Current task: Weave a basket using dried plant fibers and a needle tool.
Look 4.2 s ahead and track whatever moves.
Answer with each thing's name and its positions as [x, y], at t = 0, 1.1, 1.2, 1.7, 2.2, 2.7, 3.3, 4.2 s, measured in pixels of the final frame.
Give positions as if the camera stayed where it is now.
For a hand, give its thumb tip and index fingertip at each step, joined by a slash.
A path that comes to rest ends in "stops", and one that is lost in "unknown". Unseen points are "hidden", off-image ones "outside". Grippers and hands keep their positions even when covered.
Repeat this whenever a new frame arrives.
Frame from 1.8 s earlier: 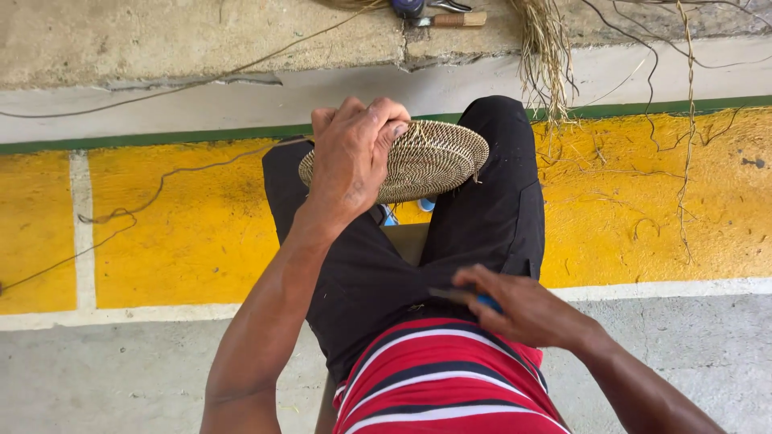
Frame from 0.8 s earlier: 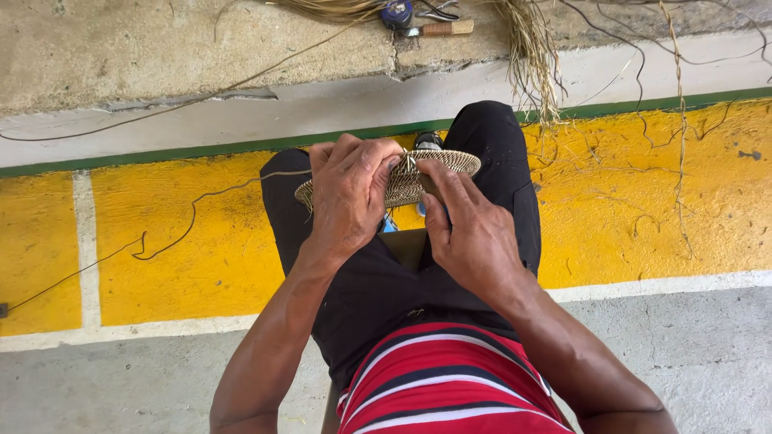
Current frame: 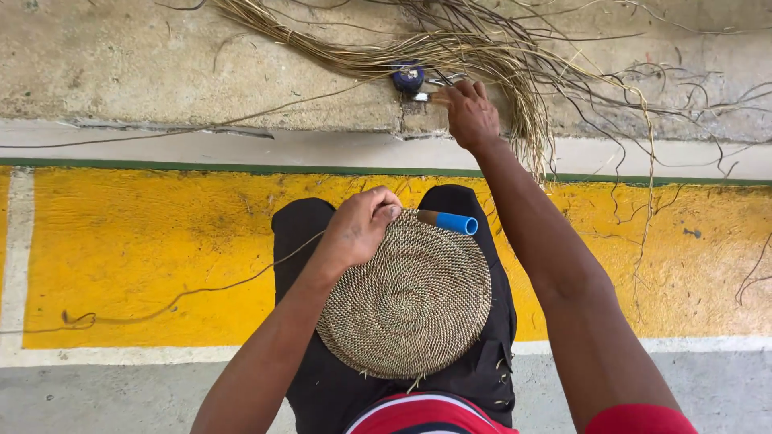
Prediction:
wooden-handled knife: [435, 98] [439, 84] [469, 75] [708, 133] [505, 346] [541, 336] [461, 306] [466, 289]
pale weaving fiber strand: hidden hidden hidden [376, 183] [341, 174] [364, 177] [433, 295] [440, 293]
left hand: [401, 210]/[397, 214] [397, 208]/[391, 209] [395, 206]/[391, 206] [402, 178]/[395, 175] [354, 178]/[368, 175] [362, 195]/[373, 194] [429, 288]/[438, 307] [433, 297]/[441, 314]
right hand: [449, 105]/[444, 95] [452, 84]/[449, 87] [483, 75]/[477, 73] [641, 116]/[625, 128] [476, 340]/[476, 336] [518, 331]/[509, 311] [458, 302]/[455, 280] [461, 289]/[454, 268]

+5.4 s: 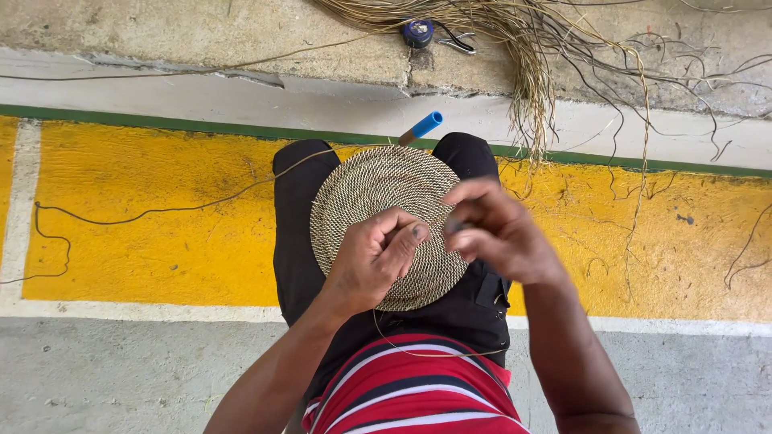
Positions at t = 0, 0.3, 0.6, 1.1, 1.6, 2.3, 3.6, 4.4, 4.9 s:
round woven basket base: [391, 227] [391, 227] [391, 227] [391, 227] [391, 227] [391, 227] [404, 213] [401, 205] [418, 213]
blue-handled awl: [420, 129] [420, 129] [420, 129] [420, 129] [420, 129] [420, 129] [420, 129] [462, 325] [446, 327]
wooden-handled knife: [461, 224] [442, 234] [449, 220] [460, 198] [465, 203] [437, 88] [473, 57] stops
pale weaving fiber strand: [425, 229] [423, 226] [434, 234] [429, 226] [429, 230] [392, 216] hidden [454, 261] [629, 209]
left hand: [423, 229]/[427, 244] [428, 239]/[423, 238] [428, 243]/[426, 248] [422, 234]/[420, 235] [421, 236]/[422, 236] [382, 224]/[389, 236] [398, 124]/[395, 129] [438, 144]/[431, 148] [442, 164]/[436, 160]
right hand: [457, 237]/[453, 202] [440, 239]/[439, 228] [495, 198]/[487, 192] [460, 208]/[456, 191] [467, 212]/[458, 196] [441, 86]/[441, 88] [737, 197]/[718, 204] [463, 302]/[464, 301] [574, 205]/[587, 205]

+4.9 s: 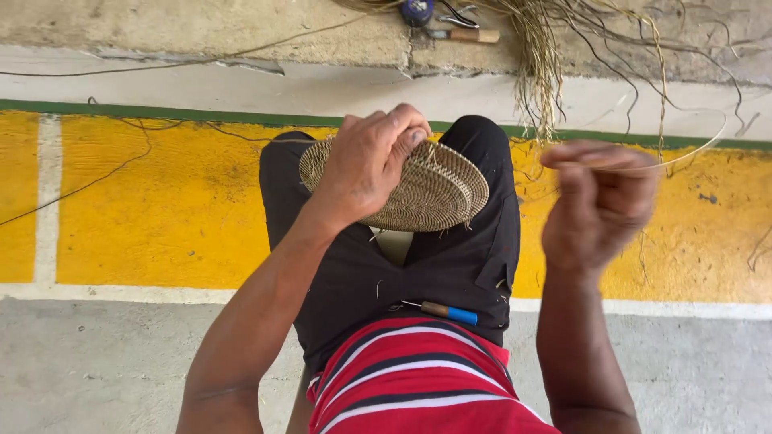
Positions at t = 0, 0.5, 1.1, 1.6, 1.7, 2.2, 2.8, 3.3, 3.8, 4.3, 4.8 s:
pale weaving fiber strand: [615, 169] [503, 192] [498, 196] [455, 136] [436, 147] [440, 131] [472, 92] [475, 91] [482, 86] [489, 87] [454, 93]
left hand: [426, 137]/[420, 134] [420, 152]/[411, 144] [429, 174]/[422, 163] [429, 181]/[428, 172] [425, 176]/[424, 168] [427, 169]/[426, 163] [427, 170]/[430, 162] [429, 171]/[432, 161] [430, 172]/[432, 161] [437, 174]/[435, 162] [428, 132]/[426, 131]
right hand: [559, 169]/[573, 168] [439, 178]/[444, 169] [441, 184]/[443, 172] outside outside [474, 52]/[458, 61] outside outside [553, 96]/[543, 101] [588, 23]/[584, 19] outside

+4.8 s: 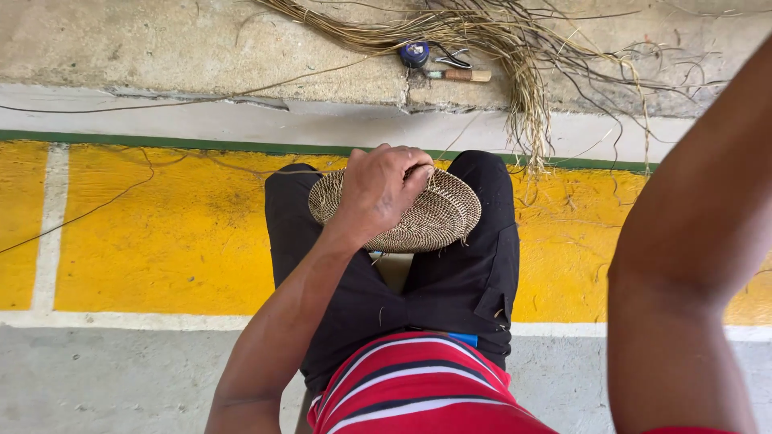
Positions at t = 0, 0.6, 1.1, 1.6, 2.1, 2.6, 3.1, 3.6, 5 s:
round woven basket base: [396, 210] [396, 219] [393, 217] [388, 218] [392, 226] [394, 222] [401, 219] [410, 224] [399, 230]
pale weaving fiber strand: [456, 139] [443, 183] [435, 152] [466, 219] [432, 242] [432, 171] [449, 152] [427, 150] hidden
left hand: [432, 173]/[430, 171] [438, 166]/[425, 182] [432, 176]/[430, 180] [430, 196]/[432, 170] [412, 211]/[431, 197] [422, 213]/[436, 200] [428, 209]/[443, 200] [430, 212]/[447, 203] [426, 179]/[431, 179]
right hand: [600, 56]/[605, 41] [455, 187]/[444, 186] [508, 201]/[511, 193] [439, 201]/[440, 195] [445, 185]/[437, 178] [485, 67]/[472, 89] [489, 31]/[485, 58] [424, 103]/[429, 125] outside

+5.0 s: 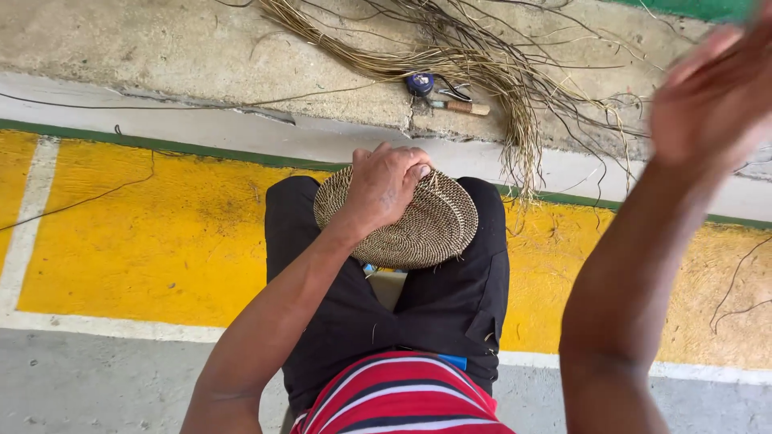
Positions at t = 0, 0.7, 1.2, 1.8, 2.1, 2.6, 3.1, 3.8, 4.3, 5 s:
round woven basket base: [397, 217] [395, 219] [391, 217] [392, 219] [396, 224] [402, 224] [407, 227] [423, 226] [416, 225] [401, 251]
pale weaving fiber strand: hidden [519, 187] [437, 150] [504, 159] [429, 239] [444, 169] [434, 175] [408, 141] [418, 152] [412, 190]
left hand: [426, 170]/[430, 172] [431, 158]/[424, 183] [419, 183]/[430, 175] [417, 187]/[431, 179] [416, 205]/[433, 193] [416, 214]/[433, 199] [421, 212]/[436, 199] [430, 210]/[440, 200] [422, 219]/[436, 193] [387, 286]/[390, 264]
right hand: [753, 3]/[701, 33] [666, 234]/[635, 222] [436, 193]/[444, 186] [430, 209]/[429, 193] [431, 193]/[426, 187] [442, 185]/[426, 180] [445, 125]/[431, 161] [402, 89]/[414, 109] [433, 108]/[431, 136] [451, 288]/[446, 273]

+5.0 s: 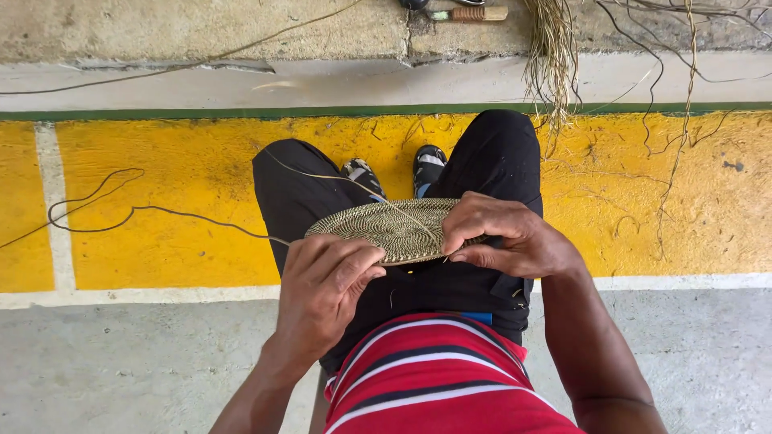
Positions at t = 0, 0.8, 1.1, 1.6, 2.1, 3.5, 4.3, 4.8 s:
round woven basket base: [396, 231] [391, 224] [389, 225] [384, 219] [385, 200] [396, 165] [393, 169] [396, 175]
pale weaving fiber strand: [392, 205] [392, 205] [392, 205] [392, 205] [410, 178] [460, 90] [394, 102] [459, 201]
left hand: [383, 273]/[382, 251] [378, 250]/[365, 239] [378, 245]/[362, 241] [396, 245]/[361, 246] [401, 195]/[410, 173] [426, 100]/[438, 93] [444, 103]/[425, 120] [431, 112]/[429, 126]
right hand: [458, 267]/[450, 252] [442, 251]/[431, 231] [441, 246]/[426, 233] [441, 242]/[428, 227] [442, 138]/[434, 150] outside [471, 140]/[453, 141] [565, 186]/[572, 174]

